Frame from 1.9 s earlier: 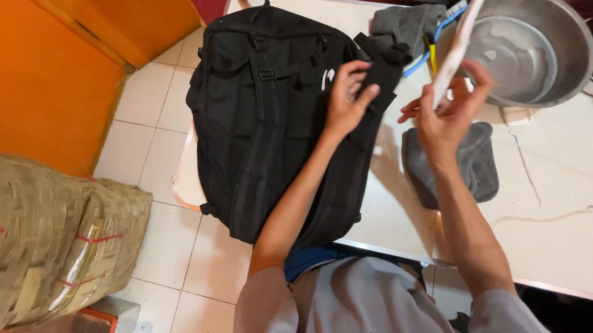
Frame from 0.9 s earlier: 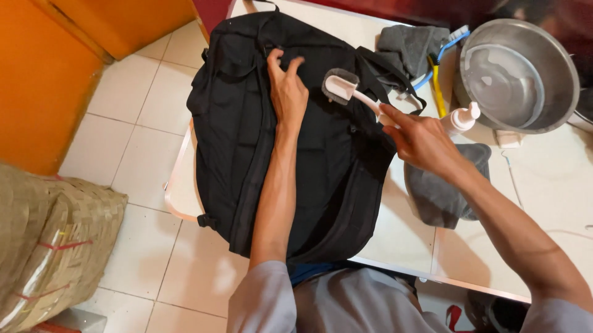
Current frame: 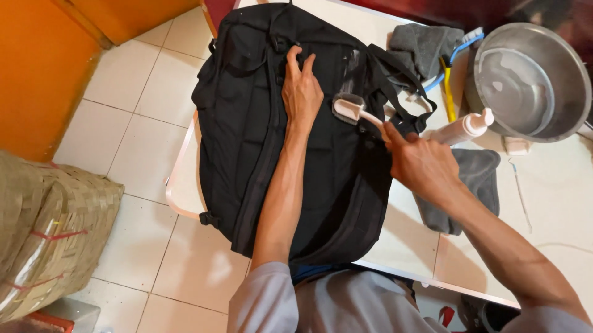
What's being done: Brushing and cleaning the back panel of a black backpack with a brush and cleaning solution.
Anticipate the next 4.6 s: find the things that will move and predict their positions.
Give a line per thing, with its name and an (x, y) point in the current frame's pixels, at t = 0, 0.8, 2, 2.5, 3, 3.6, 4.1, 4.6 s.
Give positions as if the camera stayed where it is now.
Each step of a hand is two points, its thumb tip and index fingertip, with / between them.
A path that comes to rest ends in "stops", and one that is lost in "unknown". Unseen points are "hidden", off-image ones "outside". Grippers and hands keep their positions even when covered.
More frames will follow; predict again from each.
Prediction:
white long-handled scrub brush: (367, 117) (369, 64) (358, 102) (359, 87) (364, 85) (366, 101) (366, 97) (362, 93)
right hand: (392, 149)/(390, 121) (382, 94)/(383, 70) (385, 156)/(368, 117) (371, 140)/(364, 97) (377, 135)/(368, 95) (379, 145)/(371, 110) (380, 144)/(373, 107) (379, 146)/(368, 102)

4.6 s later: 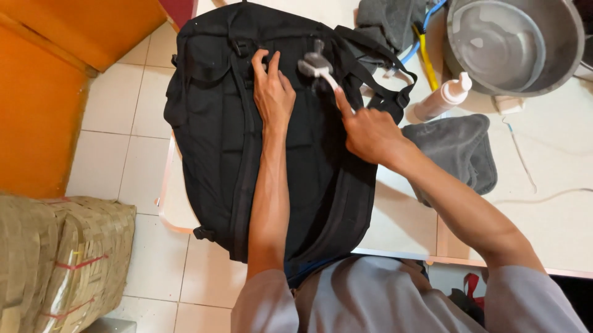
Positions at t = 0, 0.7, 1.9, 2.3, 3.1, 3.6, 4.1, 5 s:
white long-handled scrub brush: (330, 81) (521, 34) (478, 6) (342, 43) (341, 89) (345, 120) (353, 127) (329, 56)
right hand: (357, 132)/(338, 89) (525, 70)/(525, 44) (496, 89)/(493, 34) (367, 100)/(351, 54) (382, 138)/(353, 97) (396, 165)/(358, 129) (401, 180)/(369, 140) (353, 107)/(337, 66)

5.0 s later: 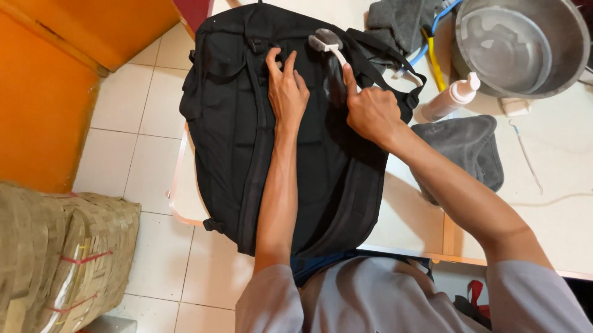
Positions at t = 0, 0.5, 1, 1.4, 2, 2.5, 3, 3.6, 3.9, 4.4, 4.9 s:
white long-handled scrub brush: (339, 56) (352, 85) (356, 93) (355, 112) (354, 118) (354, 85) (353, 58) (343, 78) (352, 119) (348, 115) (342, 86)
right hand: (361, 107)/(346, 66) (382, 137)/(363, 97) (381, 149)/(366, 104) (386, 169)/(366, 126) (394, 174)/(366, 131) (380, 139)/(365, 95) (374, 112)/(363, 68) (360, 123)/(350, 87) (379, 166)/(361, 127) (376, 161)/(358, 125) (364, 131)/(348, 93)

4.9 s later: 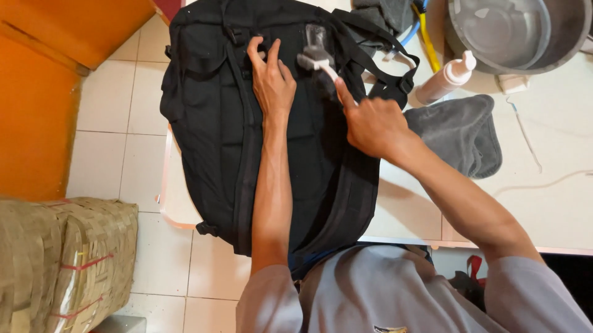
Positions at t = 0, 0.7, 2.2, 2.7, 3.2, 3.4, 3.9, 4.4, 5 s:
white long-handled scrub brush: (330, 72) (334, 74) (351, 92) (343, 90) (327, 54) (341, 104) (330, 55) (345, 47) (349, 46)
right hand: (357, 119)/(338, 80) (356, 114)/(342, 81) (382, 140)/(362, 101) (364, 133)/(354, 98) (346, 98)/(337, 63) (373, 148)/(353, 113) (347, 95)/(341, 65) (365, 86)/(357, 54) (372, 90)/(364, 57)

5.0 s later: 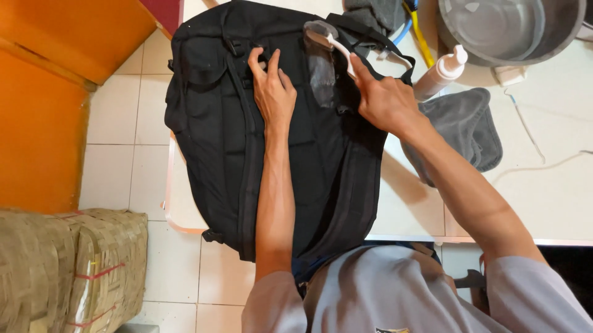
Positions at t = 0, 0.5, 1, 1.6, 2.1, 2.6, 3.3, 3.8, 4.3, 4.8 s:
white long-handled scrub brush: (340, 48) (357, 89) (342, 97) (335, 89) (327, 47) (354, 98) (340, 64) (341, 92) (350, 112) (336, 92)
right hand: (365, 90)/(355, 58) (389, 127)/(374, 97) (372, 134)/(357, 104) (360, 125)/(346, 96) (348, 83)/(339, 55) (390, 129)/(375, 103) (369, 99)/(358, 72) (376, 121)/(354, 96) (396, 149)/(366, 118) (365, 128)/(348, 100)

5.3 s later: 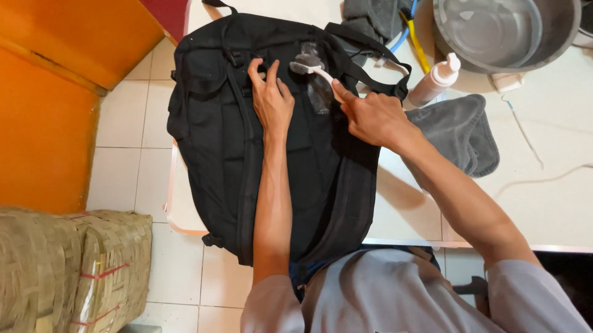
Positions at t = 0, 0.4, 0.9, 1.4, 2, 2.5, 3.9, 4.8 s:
white long-handled scrub brush: (323, 75) (339, 93) (337, 106) (338, 110) (340, 123) (339, 117) (323, 69) (538, 80)
right hand: (345, 106)/(335, 81) (378, 117)/(361, 97) (376, 126)/(355, 110) (379, 136)/(358, 117) (382, 149)/(358, 128) (379, 143)/(356, 124) (346, 100)/(336, 78) (526, 128)/(526, 122)

